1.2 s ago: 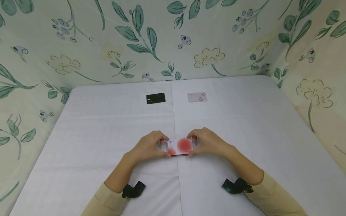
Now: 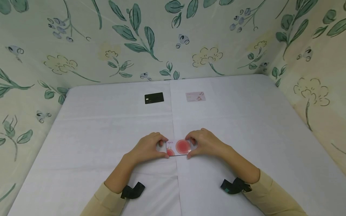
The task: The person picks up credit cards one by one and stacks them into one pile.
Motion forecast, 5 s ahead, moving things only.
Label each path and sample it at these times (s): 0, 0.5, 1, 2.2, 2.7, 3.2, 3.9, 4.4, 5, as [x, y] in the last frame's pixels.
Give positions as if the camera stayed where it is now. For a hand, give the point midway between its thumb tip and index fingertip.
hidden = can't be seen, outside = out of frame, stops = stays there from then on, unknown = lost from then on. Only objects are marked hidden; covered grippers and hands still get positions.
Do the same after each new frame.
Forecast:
left hand: [170, 150] [170, 150] [170, 149] [159, 127] [153, 114] [150, 106] [147, 102] [149, 99] [149, 98]
right hand: [189, 151] [189, 150] [189, 150] [186, 124] [181, 114] [175, 108] [168, 101] [164, 97] [163, 97]

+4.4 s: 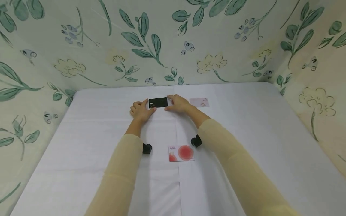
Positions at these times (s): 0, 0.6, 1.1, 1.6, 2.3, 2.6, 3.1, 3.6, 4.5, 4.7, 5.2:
black VIP card: [158, 103] [158, 102] [160, 105] [162, 108] [163, 112] [164, 113] [168, 114] [174, 112] [178, 121] [178, 123] [178, 131]
left hand: [153, 103] [154, 102] [155, 105] [158, 109] [159, 114] [160, 115] [164, 116] [168, 114] [173, 122] [172, 126] [172, 134]
right hand: [168, 102] [167, 101] [169, 105] [171, 107] [173, 111] [174, 113] [179, 115] [183, 114] [190, 123] [190, 125] [191, 133]

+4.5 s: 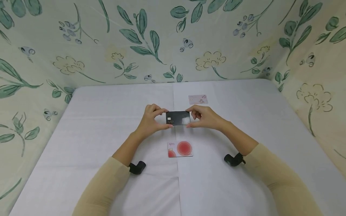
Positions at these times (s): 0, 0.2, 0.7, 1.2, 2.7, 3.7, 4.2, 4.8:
black VIP card: [178, 118] [178, 121] [178, 129] [180, 138] [180, 149] stops
left hand: [172, 120] [172, 123] [172, 132] [173, 141] [173, 153] [173, 153] [174, 149] [175, 134]
right hand: [190, 120] [190, 123] [191, 131] [192, 141] [192, 152] [193, 151] [193, 147] [195, 133]

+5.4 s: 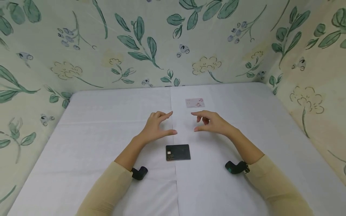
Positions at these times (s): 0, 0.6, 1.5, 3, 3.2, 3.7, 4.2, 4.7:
left hand: [177, 122] [181, 112] [192, 105] [188, 107] stops
right hand: [196, 123] [202, 112] [204, 105] [202, 106] stops

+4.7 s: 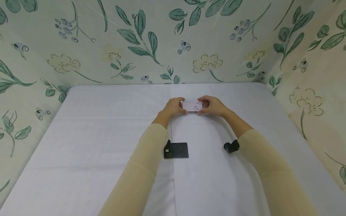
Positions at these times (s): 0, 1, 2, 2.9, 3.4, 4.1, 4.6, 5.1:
pink floral card: [192, 106] [187, 109] [182, 120] [178, 135] [177, 142] [176, 145] stops
left hand: [189, 106] [184, 109] [177, 122] [172, 138] [170, 146] [169, 150] stops
right hand: [201, 106] [197, 110] [192, 122] [191, 138] [190, 146] [189, 148] [188, 150] [187, 151]

